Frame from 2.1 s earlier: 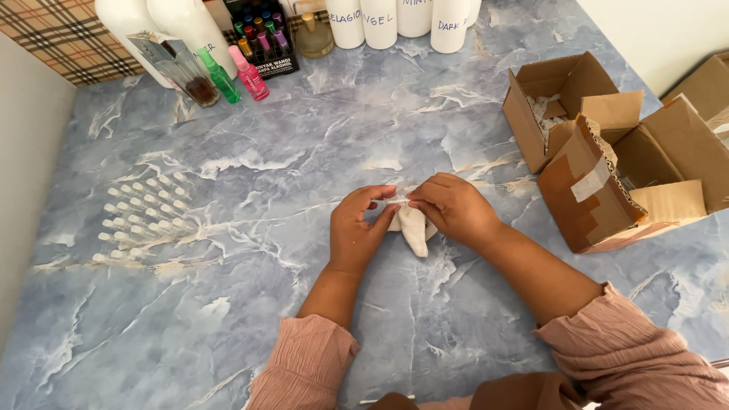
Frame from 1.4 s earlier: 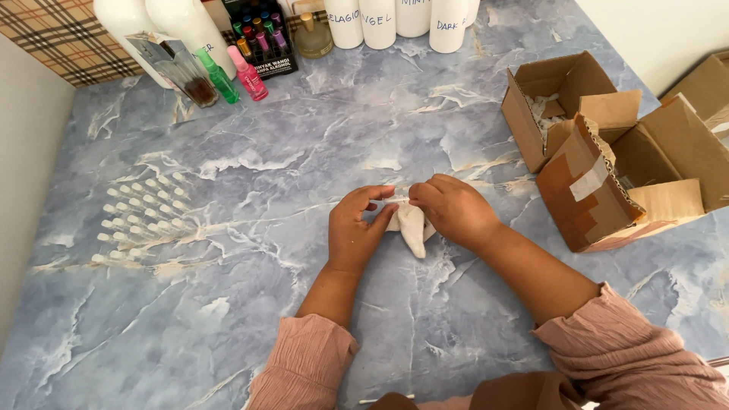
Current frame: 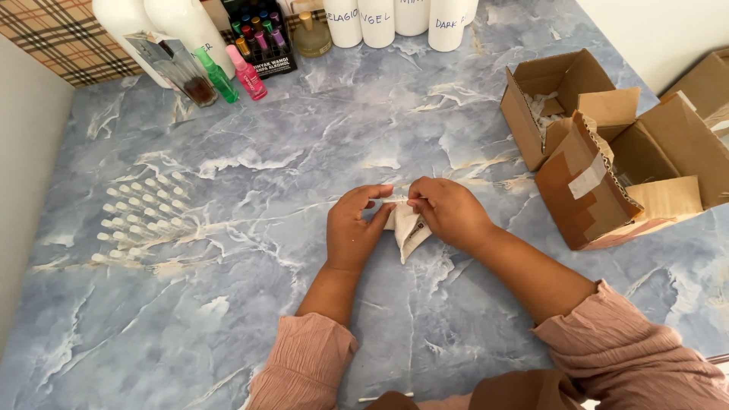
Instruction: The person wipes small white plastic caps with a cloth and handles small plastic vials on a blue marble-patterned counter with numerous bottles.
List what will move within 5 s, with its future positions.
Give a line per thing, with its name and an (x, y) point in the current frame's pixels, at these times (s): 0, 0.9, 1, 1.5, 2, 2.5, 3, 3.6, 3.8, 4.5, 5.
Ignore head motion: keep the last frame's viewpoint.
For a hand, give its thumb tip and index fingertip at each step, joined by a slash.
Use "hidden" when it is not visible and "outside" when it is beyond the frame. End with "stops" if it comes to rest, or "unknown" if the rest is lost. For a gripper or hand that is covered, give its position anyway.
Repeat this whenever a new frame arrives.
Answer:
white cotton swab: (401, 200) (402, 198) (403, 198) (404, 199) (397, 264) (399, 299) stops
small clear vial: (384, 202) (383, 201) (384, 200) (383, 202) (377, 191) (376, 194) (386, 189) (372, 187) stops
left hand: (395, 203)/(391, 188) (396, 202)/(391, 188) (395, 202)/(389, 188) (395, 204)/(391, 189) (382, 198)/(378, 180) (383, 198)/(379, 182) (383, 197)/(378, 181) (370, 194)/(366, 175) (371, 200)/(367, 178) (350, 199)/(348, 168) (483, 144)/(492, 107)
right hand: (411, 201)/(415, 199) (411, 199)/(413, 200) (413, 197)/(416, 198) (415, 198)/(418, 197) (399, 264)/(404, 262) (406, 206)/(396, 204) (400, 200)/(398, 189) (381, 189)/(377, 183) (382, 193)/(378, 186) (397, 185)/(394, 172) (468, 147)/(470, 136)

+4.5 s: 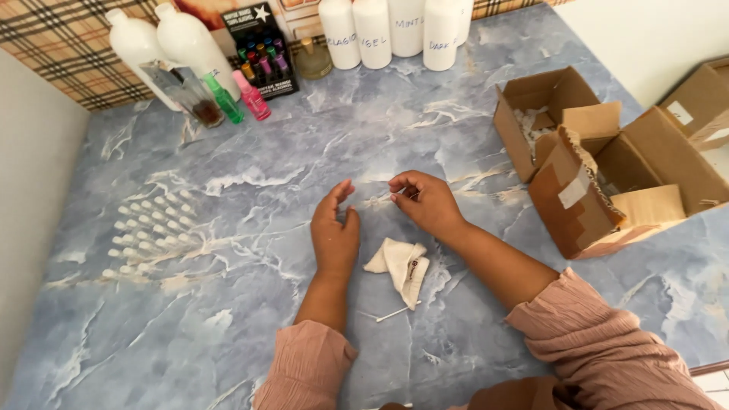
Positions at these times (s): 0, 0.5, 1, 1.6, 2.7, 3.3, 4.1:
small white cloth: (400, 266) (400, 266) (400, 266) (400, 266) (400, 266) (400, 266) (404, 250)
white plastic spray cap with thin tube: hidden hidden hidden hidden (447, 127) (378, 229) (374, 242)
left hand: (350, 211)/(348, 181) (465, 157)/(472, 123) (526, 102)/(547, 107) (533, 137)/(531, 129) (441, 139)/(438, 111) (376, 237)/(369, 216) (376, 245)/(373, 227)
right hand: (395, 196)/(392, 184) (453, 160)/(454, 150) (561, 89)/(570, 99) (543, 129)/(545, 128) (467, 126)/(456, 120) (396, 229)/(392, 206) (405, 238)/(404, 225)

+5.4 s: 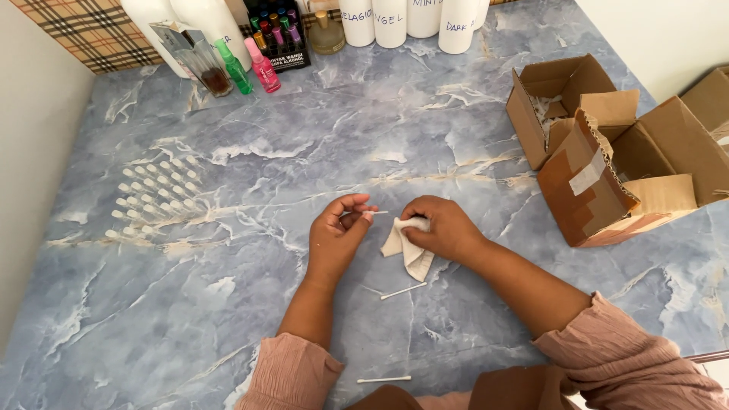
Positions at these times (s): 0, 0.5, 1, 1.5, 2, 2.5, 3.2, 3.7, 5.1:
small white cloth: (411, 245) (404, 279) stops
white cotton swab: (403, 290) (398, 293) (396, 227) (398, 220) (397, 221) (398, 222) (412, 209) (393, 241) (398, 242)
white plastic spray cap with thin tube: (368, 213) (361, 207) (373, 213) (391, 217) (392, 217) (393, 217) (370, 209) (366, 207) (387, 160)
left hand: (369, 216)/(366, 198) (365, 213)/(350, 186) (379, 217)/(371, 192) (394, 229)/(390, 201) (394, 227)/(391, 202) (394, 227)/(388, 201) (372, 213)/(363, 190) (370, 212)/(362, 191) (385, 190)/(377, 166)
right hand: (406, 230)/(403, 218) (401, 300)/(401, 287) (400, 230)/(398, 229) (402, 219)/(408, 221) (405, 219)/(406, 218) (407, 221)/(405, 221) (412, 208)/(410, 207) (391, 241)/(391, 238) (392, 160)/(387, 155)

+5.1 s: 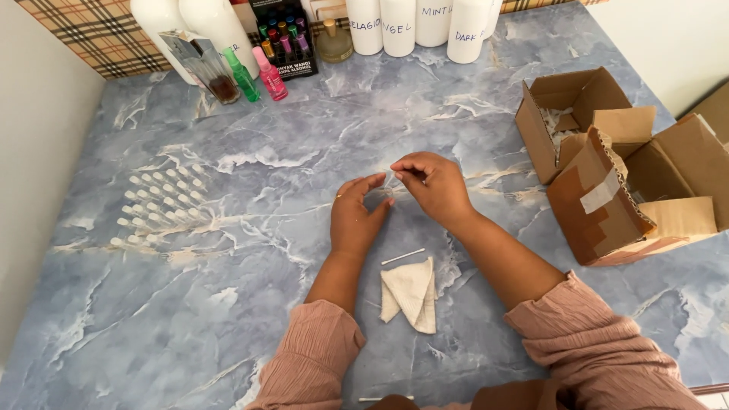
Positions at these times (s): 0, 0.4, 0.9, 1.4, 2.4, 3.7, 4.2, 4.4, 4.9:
white plastic spray cap with thin tube: (393, 173) (392, 182) (389, 189) (389, 182) (390, 167) (385, 174) (384, 173) (382, 175) (389, 177)
left hand: (391, 203)/(383, 178) (390, 203)/(386, 183) (389, 202)/(386, 189) (390, 203)/(387, 189) (382, 187)/(382, 171) (389, 193)/(375, 175) stops
right hand: (398, 173)/(394, 168) (395, 176)/(390, 175) (387, 188)/(385, 187) (389, 187)/(384, 185) (395, 185)/(393, 158) (396, 189)/(395, 182) stops

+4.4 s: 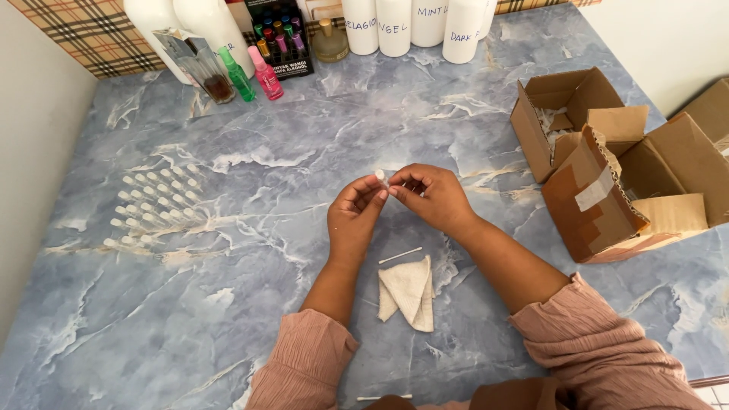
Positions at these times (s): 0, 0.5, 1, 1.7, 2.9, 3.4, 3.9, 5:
small clear vial: (384, 184) (387, 186) (311, 182) (178, 245) (168, 237) hidden hidden hidden
white plastic spray cap with thin tube: (379, 174) (387, 176) (308, 170) (172, 235) (161, 229) hidden hidden hidden
left hand: (387, 191)/(377, 178) (390, 194)/(383, 178) (314, 193)/(304, 175) (176, 256)/(165, 242) (176, 255)/(180, 251) (180, 265)/(189, 269) (377, 177)/(387, 170) (379, 181)/(390, 170)
right hand: (391, 188)/(392, 182) (393, 192)/(391, 186) (320, 188)/(318, 174) (191, 246)/(183, 230) (197, 237)/(173, 228) (265, 195)/(251, 194) (380, 194)/(375, 182) (382, 200)/(383, 190)

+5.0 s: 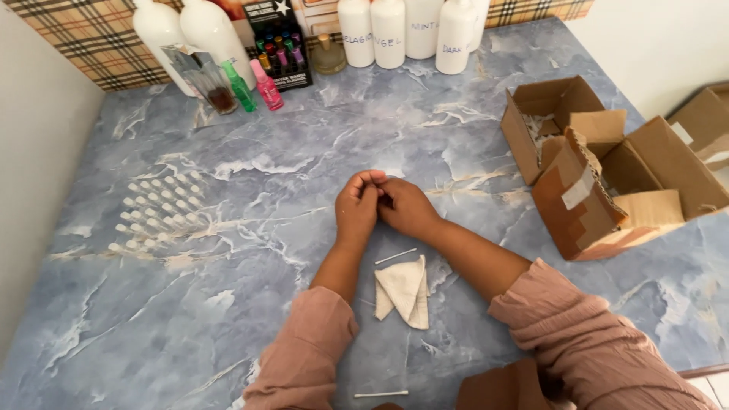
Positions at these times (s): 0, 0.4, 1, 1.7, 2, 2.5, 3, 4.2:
left hand: (371, 187)/(381, 176) (469, 131)/(483, 116) (622, 150)/(623, 158) (577, 170)/(570, 184) (581, 166)/(569, 180) (600, 164)/(570, 175) (589, 171)/(570, 181) (539, 125)/(538, 116)
right hand: (374, 206)/(376, 196) (458, 175)/(462, 143) (624, 179)/(626, 175) (605, 189)/(613, 206) (606, 190)/(609, 207) (604, 195)/(609, 209) (608, 193)/(610, 208) (539, 129)/(554, 79)

